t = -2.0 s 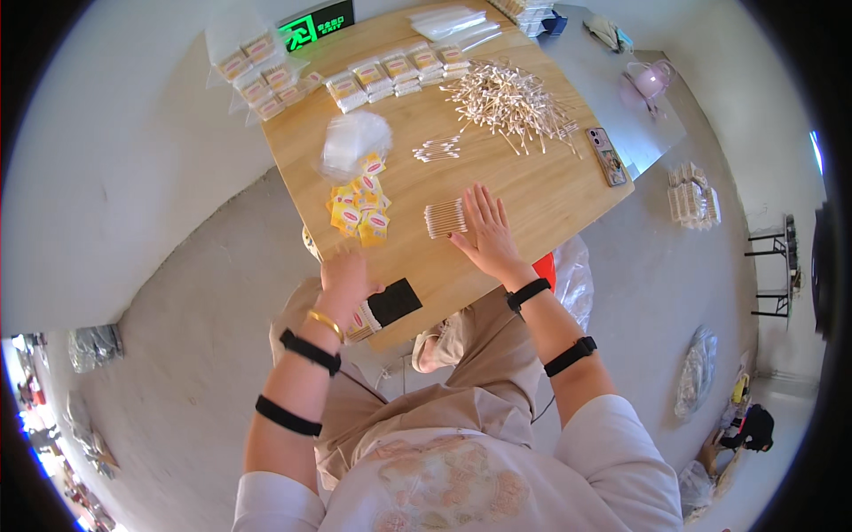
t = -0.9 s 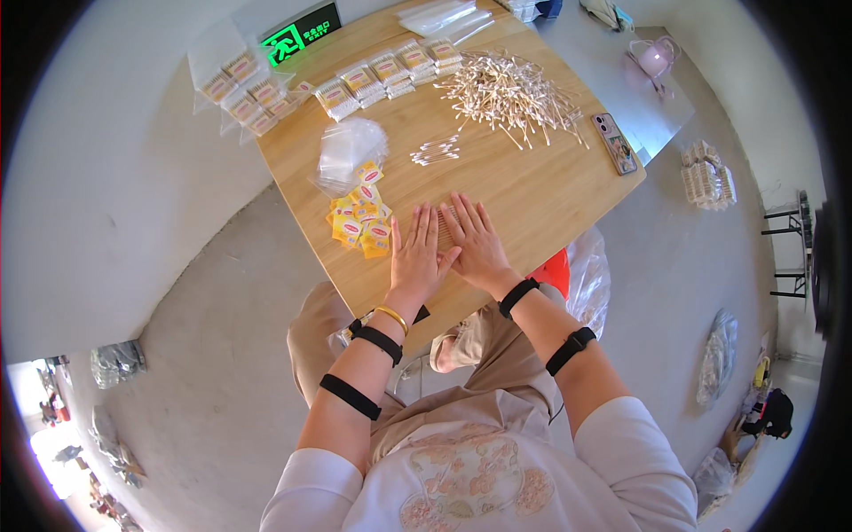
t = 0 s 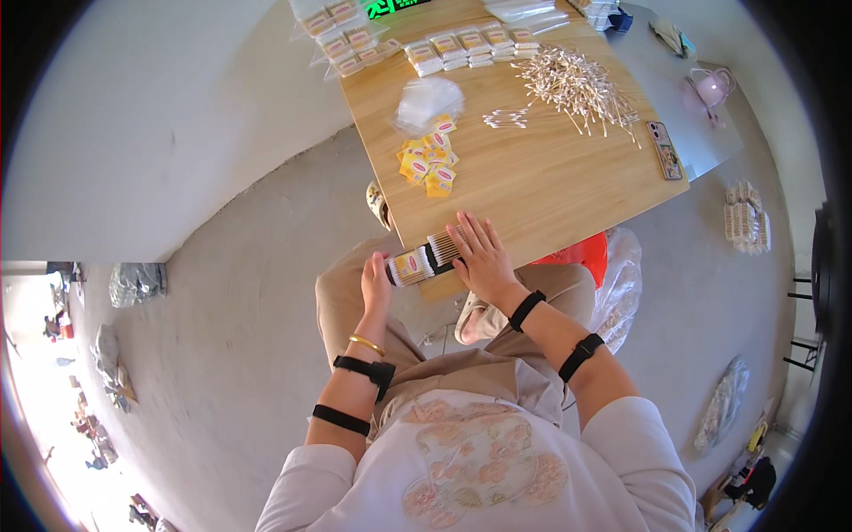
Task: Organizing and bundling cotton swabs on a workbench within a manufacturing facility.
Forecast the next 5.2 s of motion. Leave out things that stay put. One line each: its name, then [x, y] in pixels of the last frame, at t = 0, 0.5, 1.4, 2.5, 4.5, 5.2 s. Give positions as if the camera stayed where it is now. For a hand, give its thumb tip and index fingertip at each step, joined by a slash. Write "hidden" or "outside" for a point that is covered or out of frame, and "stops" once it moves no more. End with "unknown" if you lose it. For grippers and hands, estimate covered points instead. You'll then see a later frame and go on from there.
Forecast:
left hand: [374, 253]/[386, 254] [397, 242]/[402, 270] [389, 243]/[408, 262] [389, 253]/[403, 259] [512, 171]/[497, 142] [512, 162]/[499, 132]
right hand: [456, 262]/[453, 226] [463, 265]/[456, 231] [446, 277]/[440, 241] [439, 280]/[439, 237] [533, 206]/[552, 181] [532, 210]/[553, 186]

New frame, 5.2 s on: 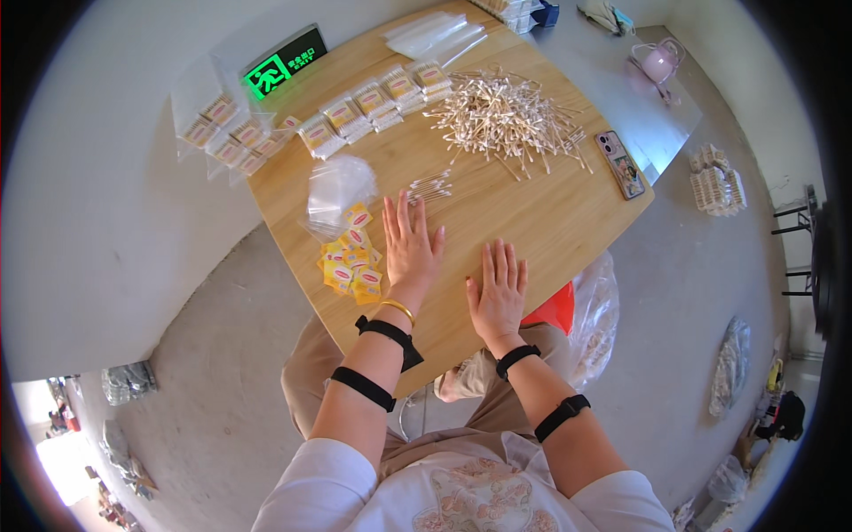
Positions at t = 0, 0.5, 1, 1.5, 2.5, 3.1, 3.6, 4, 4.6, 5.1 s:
single cotton swab: hidden hidden hidden hidden [458, 225] [459, 385] [451, 474] [452, 495] [449, 403] [464, 212]
left hand: [440, 229]/[418, 199] [437, 231]/[421, 207] [438, 221]/[422, 193] [442, 224]/[427, 203] [425, 215]/[429, 219] [443, 407]/[438, 400] [436, 509]/[438, 507] [441, 530]/[441, 526] [437, 434]/[429, 418] [458, 280]/[441, 255]
right hand: [472, 280]/[490, 247] [474, 281]/[491, 247] [474, 281]/[492, 247] [473, 212]/[473, 204] [465, 242]/[463, 239] [481, 414]/[465, 397] [474, 496]/[465, 486] [477, 515]/[472, 502] [468, 424]/[460, 411] [473, 219]/[473, 216]

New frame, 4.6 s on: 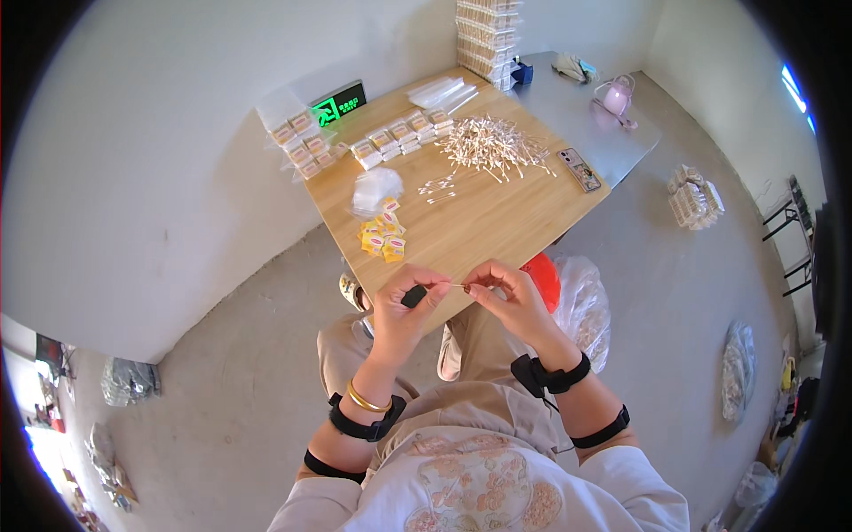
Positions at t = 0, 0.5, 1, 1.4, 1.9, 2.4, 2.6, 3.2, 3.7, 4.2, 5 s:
single cotton swab: [455, 285] [464, 209] [442, 211] [443, 212] [443, 212] [443, 212] [443, 212] [443, 212] [443, 212] [443, 212] hidden
single cotton swab: hidden hidden [496, 180] [496, 180] [496, 180] [496, 180] [496, 180] [496, 180] [495, 179] [504, 189] [450, 211]
small loose bunch of cotton swabs: [437, 188] [437, 188] [437, 188] [433, 192] [434, 198] [436, 204] [437, 206] [439, 210] stops
left hand: [448, 290]/[442, 280] [461, 250]/[448, 236] [449, 254]/[440, 232] stops
right hand: [470, 289]/[464, 285] [470, 210]/[470, 209] [447, 200]/[444, 198] [449, 200]/[444, 197] [445, 197]/[439, 195] [445, 194]/[439, 193] [447, 195]/[440, 193] [449, 191]/[439, 187] [502, 187]/[504, 183] [514, 201]/[518, 200] [492, 221]/[493, 209]

